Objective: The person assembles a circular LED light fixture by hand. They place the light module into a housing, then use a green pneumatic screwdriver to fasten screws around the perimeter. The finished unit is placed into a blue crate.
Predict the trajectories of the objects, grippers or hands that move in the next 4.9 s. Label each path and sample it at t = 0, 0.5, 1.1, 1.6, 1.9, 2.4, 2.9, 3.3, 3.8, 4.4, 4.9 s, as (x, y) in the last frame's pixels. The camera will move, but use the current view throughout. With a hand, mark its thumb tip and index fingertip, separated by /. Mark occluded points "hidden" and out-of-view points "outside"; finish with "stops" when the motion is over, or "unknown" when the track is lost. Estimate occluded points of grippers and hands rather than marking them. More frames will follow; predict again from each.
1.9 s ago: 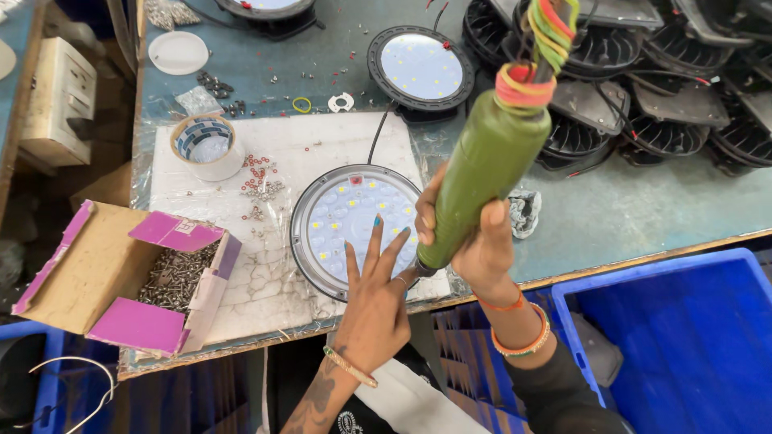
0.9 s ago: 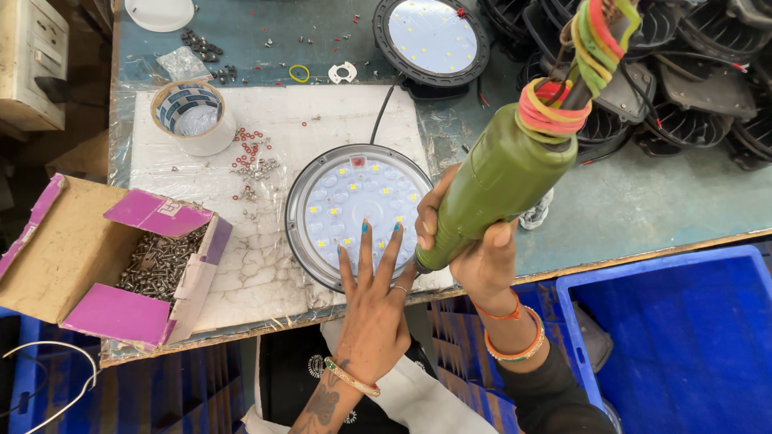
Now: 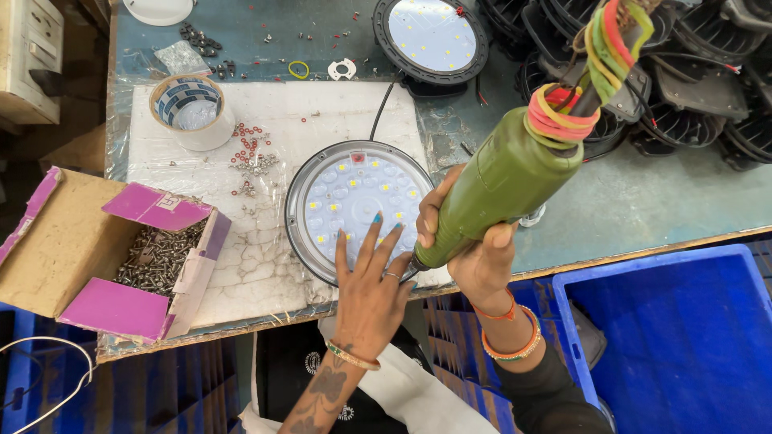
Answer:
green pneumatic screwdriver: (497, 186) (499, 191) (498, 200) (537, 146) (556, 142) (528, 156) (523, 151) (515, 152) (485, 178) (479, 175) (469, 176)
left hand: (408, 287)/(409, 255) (402, 268)/(409, 236) (403, 265)/(409, 236) (404, 299)/(414, 251) (190, 280)/(187, 253) (174, 249)/(179, 245) (137, 257)/(142, 238) (177, 272)/(176, 250) (343, 284)/(341, 274) (355, 296)/(357, 283) (360, 289)/(363, 273)
right hand: (508, 238)/(447, 188) (509, 242)/(448, 193) (509, 235)/(448, 202) (564, 203)/(474, 166) (603, 192)/(493, 168) (578, 202)/(468, 175) (580, 195)/(462, 170) (580, 197)/(445, 175) (553, 242)/(396, 201) (544, 232)/(397, 192) (529, 235)/(397, 189)

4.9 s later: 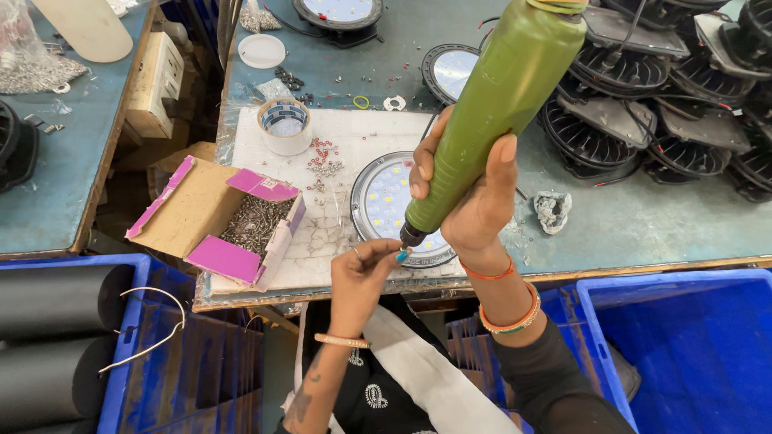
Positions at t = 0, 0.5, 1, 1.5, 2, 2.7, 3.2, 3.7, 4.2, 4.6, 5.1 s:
green pneumatic screwdriver: (489, 117) (465, 154) (451, 160) (440, 161) (433, 163) (435, 164) (453, 184) (438, 176) (441, 176) (447, 173) (449, 175)
left hand: (398, 255)/(401, 244) (388, 276)/(393, 252) (388, 281)/(390, 254) (392, 276)/(389, 255) (399, 273)/(386, 245) (385, 259)/(385, 240) (380, 244)/(392, 222) (388, 237)/(395, 219) stops
right hand: (524, 143)/(442, 137) (483, 181)/(425, 162) (457, 194)/(418, 171) (442, 194)/(408, 172) (433, 198)/(401, 174) (433, 195)/(406, 172) (458, 219)/(416, 191) (443, 207)/(405, 187) (442, 208)/(412, 182) (451, 200)/(415, 180) (453, 204)/(415, 187)

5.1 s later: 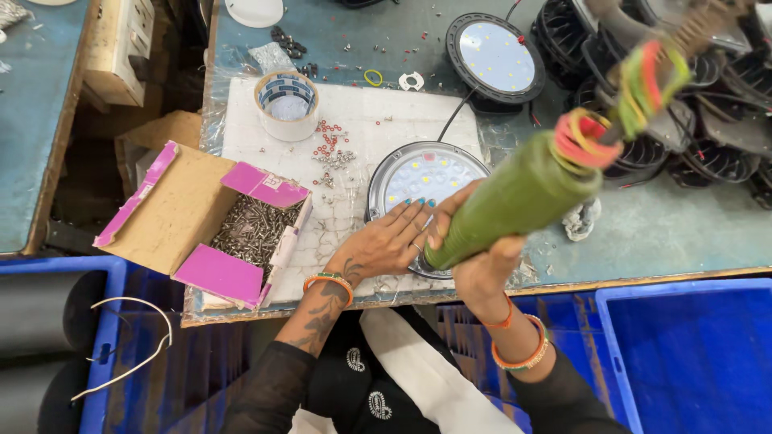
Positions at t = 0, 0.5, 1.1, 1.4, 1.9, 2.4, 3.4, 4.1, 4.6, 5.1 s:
green pneumatic screwdriver: (511, 200) (515, 204) (596, 144) (738, 123) (676, 159) (693, 170) (694, 166) (718, 160) (711, 153) (656, 159)
round LED light fixture with silver rim: (434, 209) (434, 209) (434, 209) (434, 209) (424, 221) (419, 218) (412, 224) (399, 216) (424, 219) (432, 222)
left hand: (413, 244)/(423, 220) (414, 248)/(419, 226) (406, 266)/(437, 217) (408, 280)/(389, 230) (435, 273)/(444, 287) (435, 267)/(418, 271) (439, 185)/(426, 154) (475, 156)/(456, 153) (487, 191)/(489, 169) (439, 291)/(461, 249)
right hand: (523, 245)/(460, 205) (518, 262)/(469, 207) (616, 190)/(527, 150) outside/(654, 133) (711, 188)/(618, 158) (728, 189)/(641, 166) (729, 187)/(636, 163) (753, 178)/(661, 155) (752, 189)/(642, 153) (693, 200)/(593, 161)

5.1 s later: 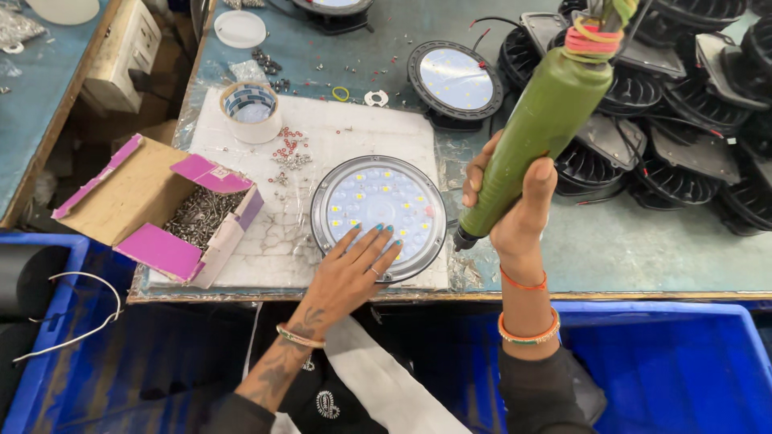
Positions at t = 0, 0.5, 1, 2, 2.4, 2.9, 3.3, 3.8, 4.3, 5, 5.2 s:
green pneumatic screwdriver: (533, 141) (538, 140) (515, 154) (519, 190) (535, 184) (474, 203) (470, 195) (474, 194) (472, 190) (502, 163) (493, 173)
round LED light fixture with silver rim: (379, 219) (372, 218) (401, 232) stops
left hand: (384, 285)/(400, 242) (371, 292)/(375, 261) (372, 296)/(378, 278) (207, 220)/(211, 218) (219, 204)/(218, 192) (383, 299)/(375, 286) (397, 293)/(397, 283) (407, 290)/(405, 276) (401, 284)/(404, 270) (400, 286)/(395, 256) (400, 280)/(397, 255)
right hand: (555, 171)/(493, 149) (553, 183)/(487, 171) (539, 192)/(474, 181) (546, 217)/(484, 192) (567, 209)/(497, 187) (487, 175)/(470, 178) (505, 189)/(460, 191) (517, 196)/(460, 191) (514, 190)/(460, 187) (535, 197)/(451, 171) (521, 207)/(446, 175)

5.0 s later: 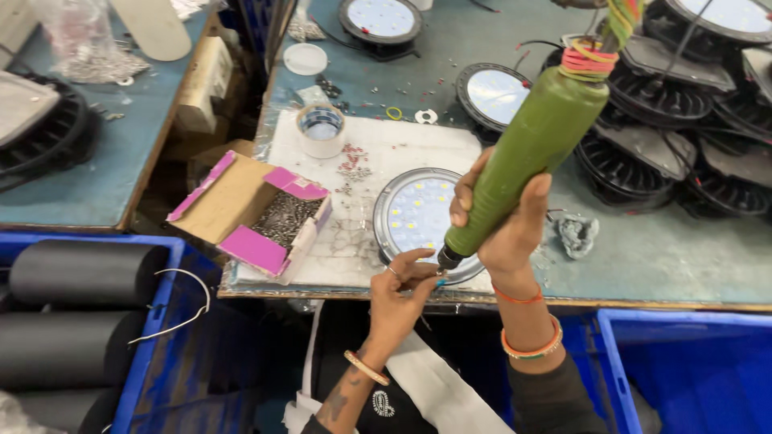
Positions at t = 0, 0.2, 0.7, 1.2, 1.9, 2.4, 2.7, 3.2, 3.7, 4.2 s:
green pneumatic screwdriver: (526, 157) (519, 166) (504, 191) (517, 191) (508, 216) (509, 219) (509, 228) (534, 195) (533, 178) (550, 167)
left hand: (435, 280)/(430, 252) (435, 274)/(432, 251) (422, 291)/(435, 277) (430, 308)/(437, 282) (444, 307)/(450, 293) (446, 307)/(451, 294) (444, 308)/(452, 298) (424, 305)/(446, 284) (446, 289)/(443, 283) (379, 289)/(379, 276)
right hand: (556, 182)/(482, 167) (544, 191)/(477, 172) (517, 218)/(467, 195) (531, 226)/(481, 200) (512, 198)/(496, 206) (500, 228)/(495, 212) (514, 216)/(497, 213) (545, 233)/(494, 202) (535, 216)/(485, 189) (552, 209)/(495, 189)

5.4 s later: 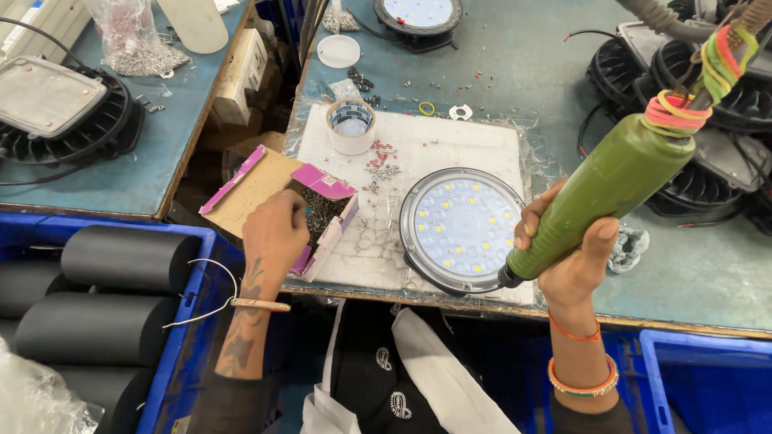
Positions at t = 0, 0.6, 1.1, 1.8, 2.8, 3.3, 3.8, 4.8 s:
green pneumatic screwdriver: (600, 195) (605, 169) (582, 168) (582, 167) (558, 184) (587, 178) (591, 172) (596, 167)
small metal screw: hidden (422, 278) (451, 288) (459, 291) hidden hidden hidden hidden
left hand: (301, 212)/(302, 208) (415, 282)/(421, 281) (445, 290)/(451, 292) (454, 294)/(459, 293) (400, 301)/(399, 288) (380, 307)/(385, 280) (410, 288)/(415, 264) (302, 222)/(305, 220)
right hand: (617, 231)/(552, 202) (631, 219)/(529, 206) (609, 215)/(514, 195) (606, 211)/(514, 191) (593, 200)/(524, 184) (628, 207)/(545, 191) stops

